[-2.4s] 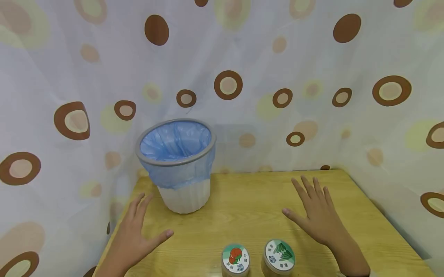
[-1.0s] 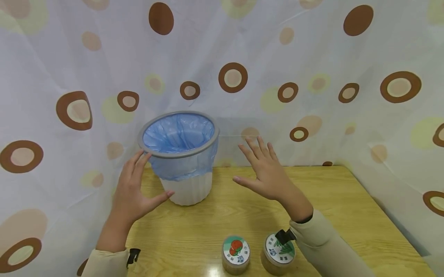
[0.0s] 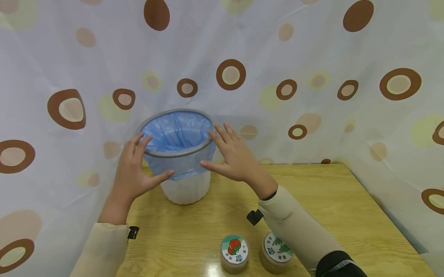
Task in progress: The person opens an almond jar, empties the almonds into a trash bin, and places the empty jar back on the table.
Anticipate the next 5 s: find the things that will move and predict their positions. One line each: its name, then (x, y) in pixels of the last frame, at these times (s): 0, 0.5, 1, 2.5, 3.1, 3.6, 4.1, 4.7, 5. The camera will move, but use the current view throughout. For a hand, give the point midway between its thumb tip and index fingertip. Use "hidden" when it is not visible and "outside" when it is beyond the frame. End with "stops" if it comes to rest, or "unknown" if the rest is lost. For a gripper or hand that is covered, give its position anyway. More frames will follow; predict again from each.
left hand: (170, 153) (175, 148) (175, 145) (178, 148) (179, 149) (179, 149) (179, 149) (180, 148) (184, 148)
right hand: (211, 145) (202, 143) unknown

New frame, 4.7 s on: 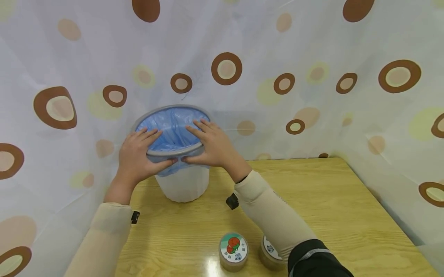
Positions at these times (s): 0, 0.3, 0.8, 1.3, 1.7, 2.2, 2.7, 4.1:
white trash bin with blue liner: (177, 154) (181, 153) (187, 153) (192, 153) (197, 153) (205, 154) (210, 155) (234, 156)
left hand: (176, 147) (180, 147) (187, 147) (191, 147) (196, 146) (204, 147) (211, 147) (236, 148)

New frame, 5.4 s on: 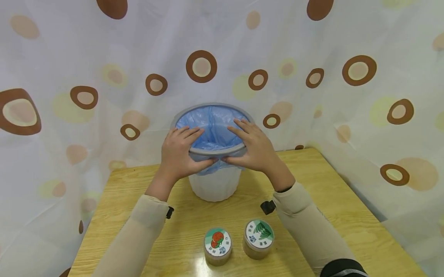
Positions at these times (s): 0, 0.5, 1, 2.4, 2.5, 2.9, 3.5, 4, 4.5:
left hand: (215, 145) (216, 145) (215, 146) (214, 145) (214, 145) (212, 142) (209, 144) (205, 149) (204, 156)

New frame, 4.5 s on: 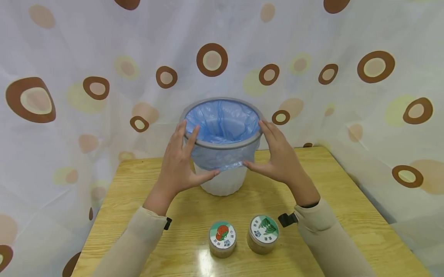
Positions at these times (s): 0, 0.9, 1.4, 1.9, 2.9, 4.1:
left hand: (213, 150) (214, 168) (221, 178) (227, 186) (234, 193) (253, 209)
right hand: (255, 143) (269, 161) (277, 173) (281, 185) (279, 207) (277, 217)

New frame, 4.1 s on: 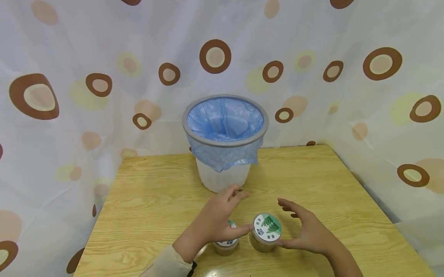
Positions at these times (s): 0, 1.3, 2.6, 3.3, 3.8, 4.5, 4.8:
left hand: (256, 208) (264, 222) (268, 228) (271, 228) stops
right hand: (280, 216) (274, 224) (269, 226) stops

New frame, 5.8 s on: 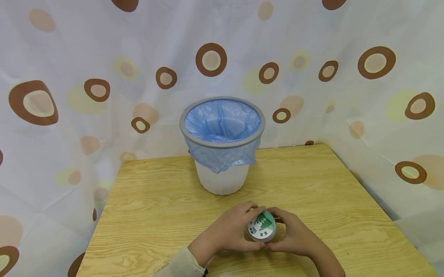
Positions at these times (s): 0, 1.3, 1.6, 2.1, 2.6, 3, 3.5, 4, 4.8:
almond jar with green and white lid: (263, 228) (260, 223) (260, 223) (259, 223) (261, 223) (261, 224) (261, 225) (259, 225) (260, 219)
left hand: (269, 222) (267, 218) (266, 220) (266, 218) (265, 218) (264, 220) (264, 220) (263, 220) (264, 212)
right hand: (264, 225) (263, 221) (263, 221) (262, 220) (261, 222) (261, 223) (261, 224) (259, 223) (259, 217)

